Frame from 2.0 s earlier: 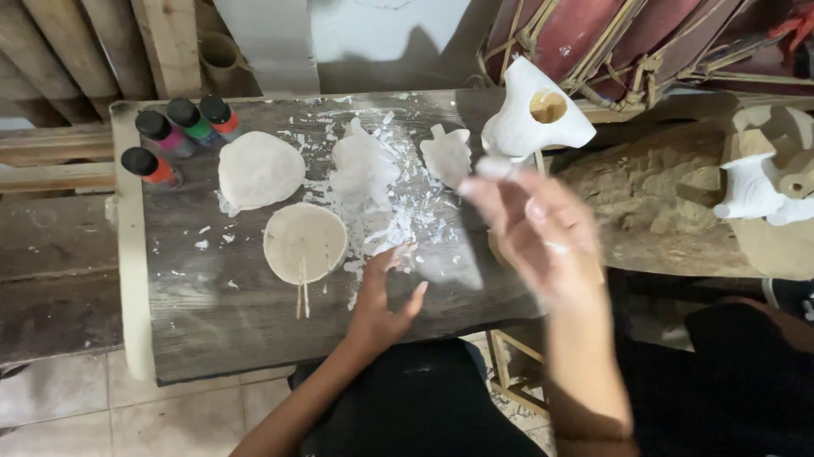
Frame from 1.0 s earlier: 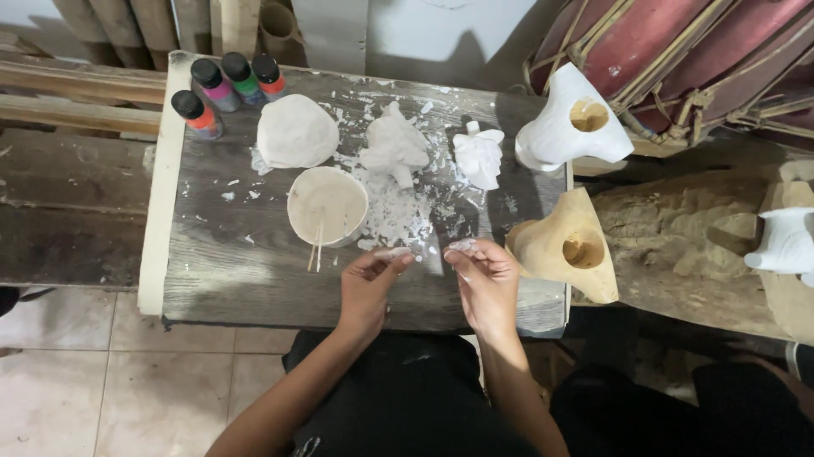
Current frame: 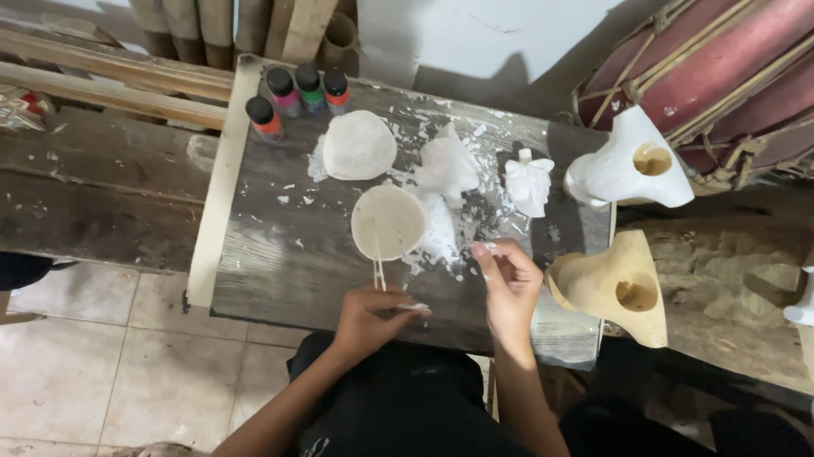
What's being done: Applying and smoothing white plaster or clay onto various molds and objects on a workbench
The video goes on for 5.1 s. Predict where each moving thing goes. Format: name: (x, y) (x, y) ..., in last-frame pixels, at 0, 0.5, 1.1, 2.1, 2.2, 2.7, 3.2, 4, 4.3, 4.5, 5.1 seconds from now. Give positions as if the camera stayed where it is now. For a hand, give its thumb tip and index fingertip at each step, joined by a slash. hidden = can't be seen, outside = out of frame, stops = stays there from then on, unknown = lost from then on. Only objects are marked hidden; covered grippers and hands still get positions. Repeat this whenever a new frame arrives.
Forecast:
white plastic plaster cup: (389, 222) (389, 222) (392, 226) (493, 265) (501, 266) (533, 272) (545, 277) (558, 275) stops
rounded white plaster-coated mold: (359, 145) (359, 145) (359, 145) (350, 148) (349, 147) (360, 199) (365, 225) (415, 250) (415, 239) (438, 237) (415, 235)
thin blue-handled paintbrush: (401, 241) (401, 241) (401, 243) (498, 290) (509, 291) (548, 299) (562, 302) (574, 301) (570, 302) stops
left hand: (422, 314)/(417, 305) (310, 216)/(317, 214) (366, 182)/(285, 118) (374, 178)/(285, 127) (369, 178)/(276, 130) (365, 224)/(343, 176) (355, 263)/(350, 199) (408, 281)/(373, 222) (385, 224)/(460, 227) (417, 211)/(496, 222) (416, 229)/(507, 239)
right hand: (475, 245)/(482, 251) (391, 280)/(437, 203) (359, 258)/(456, 208) (460, 291)/(583, 282) (466, 294)/(588, 285) (501, 301)/(651, 286) (515, 306)/(673, 290) (517, 307)/(675, 282) (512, 305)/(666, 279) (515, 315)/(673, 292) (512, 312)/(665, 284)

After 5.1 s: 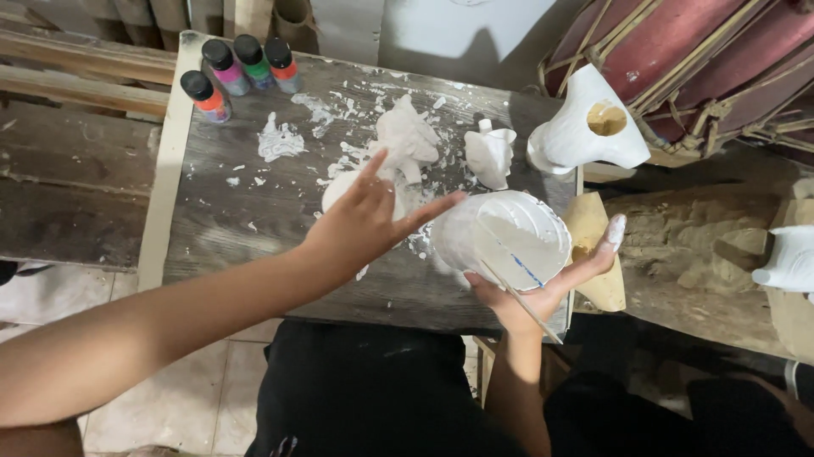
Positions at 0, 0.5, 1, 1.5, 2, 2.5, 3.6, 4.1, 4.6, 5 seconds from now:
white plastic plaster cup: (506, 239) (508, 245) (463, 236) (335, 227) (281, 183) (295, 160) (292, 149) (300, 146) (305, 124) (285, 140)
rounded white plaster-coated mold: (360, 201) (390, 212) (374, 206) stops
thin blue-handled paintbrush: (524, 268) (527, 275) (487, 264) (355, 245) (302, 198) (308, 183) (315, 155) (318, 171) hidden hidden
left hand: (366, 198)/(458, 202) (366, 230)/(447, 157) (355, 267)/(262, 139) (333, 256)/(250, 152) (295, 203)/(104, 119) (300, 191)/(174, 57) (310, 182)/(116, 68) (317, 177)/(123, 74) (310, 166)/(162, 37) (306, 190)/(154, 92)
right hand: (466, 278)/(618, 237) (472, 280)/(620, 259) (430, 279)/(584, 219) (337, 270)/(378, 162) (333, 245)/(321, 228) (322, 220)/(323, 209) (371, 178)/(333, 177) (362, 191)/(329, 189) (361, 161)/(351, 154) (429, 174)/(423, 140)

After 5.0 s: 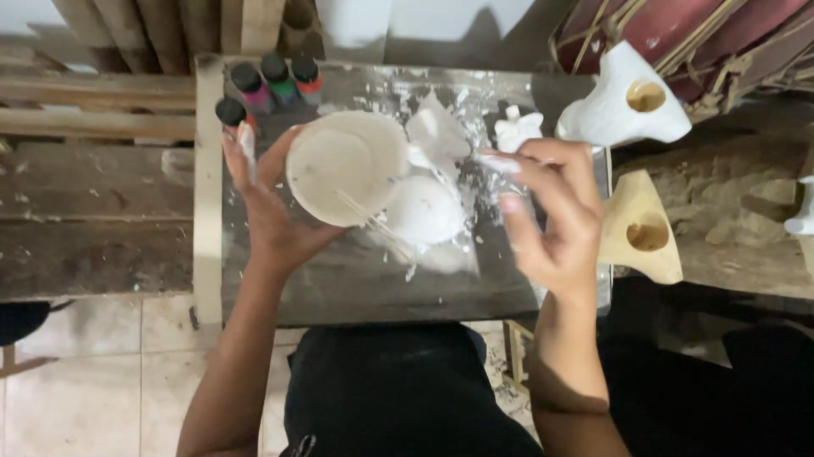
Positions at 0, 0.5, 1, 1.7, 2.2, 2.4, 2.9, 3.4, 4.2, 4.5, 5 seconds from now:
white plastic plaster cup: (347, 168) (351, 168) (334, 157) stops
left hand: (364, 210)/(231, 142) (370, 207)/(296, 165) (388, 254)/(326, 218) (431, 255)/(383, 216) (432, 245)/(381, 215) (433, 243)/(383, 213) (426, 246)/(385, 214) (422, 246)/(390, 216) stops
right hand: (506, 189)/(496, 156) (477, 250)/(473, 226) (475, 241)/(465, 211) (465, 235)/(456, 208) (454, 228)/(447, 198) (455, 223)/(442, 198) (458, 228)/(452, 197) (456, 220)/(447, 194) (456, 208)/(447, 200) (454, 209)/(447, 200) (455, 211)/(450, 207)

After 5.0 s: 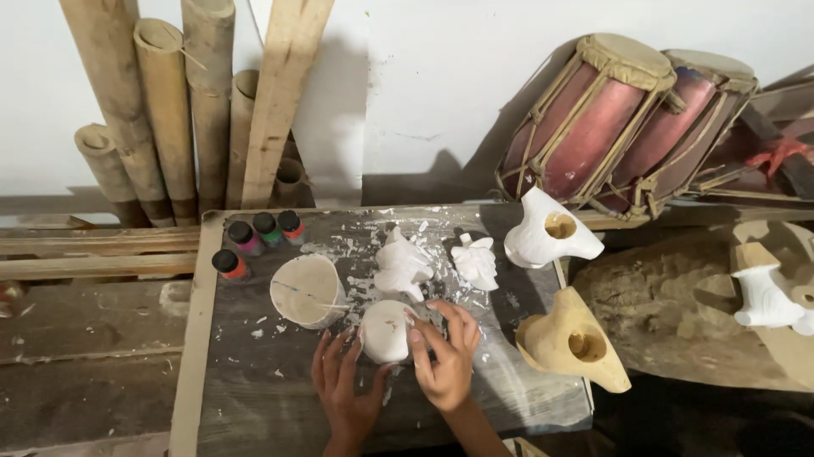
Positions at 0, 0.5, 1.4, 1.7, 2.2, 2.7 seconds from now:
left hand: (387, 362)/(359, 339) (387, 367)/(364, 345) (359, 364)/(359, 355) (367, 367)/(358, 353) (356, 356)/(356, 351) (363, 352)/(356, 357)
right hand: (415, 332)/(412, 327) (420, 331)/(407, 312) (412, 324)/(402, 311) (415, 321)/(413, 309) (413, 330)/(429, 314) (422, 334)/(431, 335)

